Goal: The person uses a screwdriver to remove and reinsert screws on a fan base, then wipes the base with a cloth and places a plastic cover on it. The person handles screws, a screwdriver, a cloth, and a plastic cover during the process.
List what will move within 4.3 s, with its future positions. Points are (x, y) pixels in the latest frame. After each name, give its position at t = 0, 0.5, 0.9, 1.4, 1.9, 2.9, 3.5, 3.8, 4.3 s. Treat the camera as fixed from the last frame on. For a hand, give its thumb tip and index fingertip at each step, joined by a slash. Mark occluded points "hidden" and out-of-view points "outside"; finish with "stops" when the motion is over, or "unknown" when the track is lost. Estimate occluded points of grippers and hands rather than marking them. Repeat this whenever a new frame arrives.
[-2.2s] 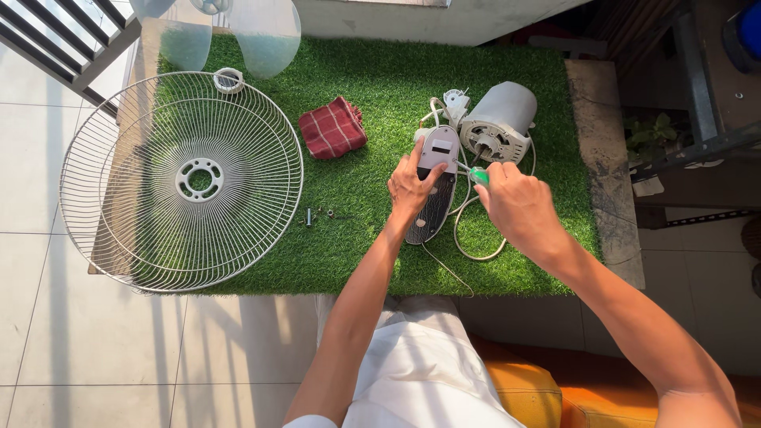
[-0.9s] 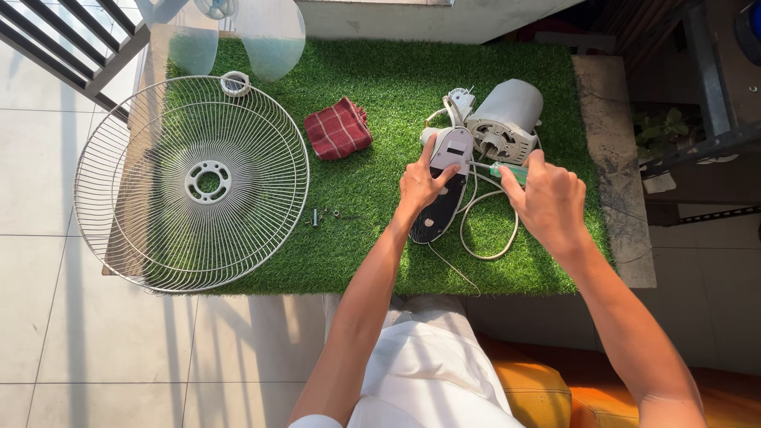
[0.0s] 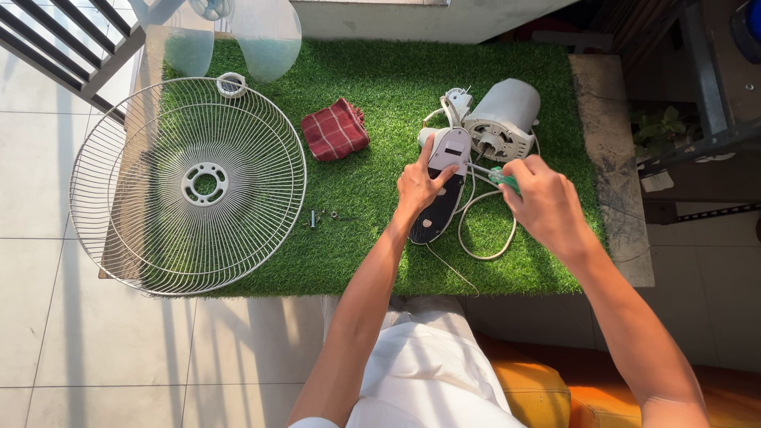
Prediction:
right hand: (502, 188)/(509, 173) (500, 185)/(529, 160) (502, 184)/(505, 169) (493, 172)/(514, 168) (497, 190)/(502, 174) (500, 186)/(506, 173) (505, 184)/(513, 171) (517, 167)/(526, 173) (504, 186)/(517, 172)

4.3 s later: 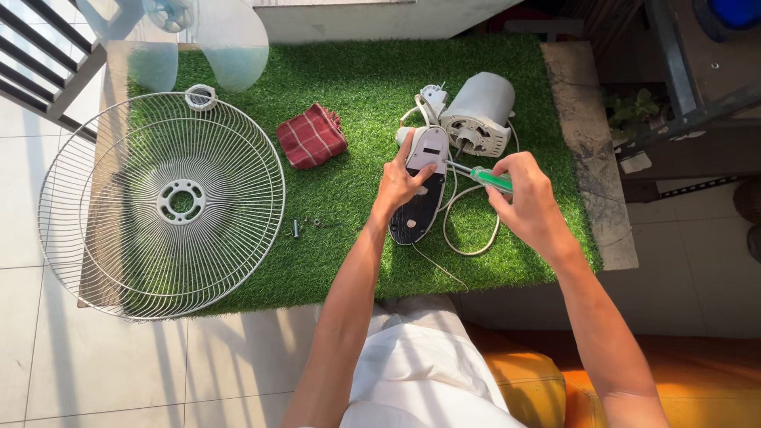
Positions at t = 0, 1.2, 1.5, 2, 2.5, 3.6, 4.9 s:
right hand: (486, 186)/(498, 171) (479, 171)/(494, 169) (480, 191)/(495, 165) (467, 170)/(488, 165) (472, 188)/(481, 176) (475, 176)/(486, 158) (477, 172)/(496, 170)

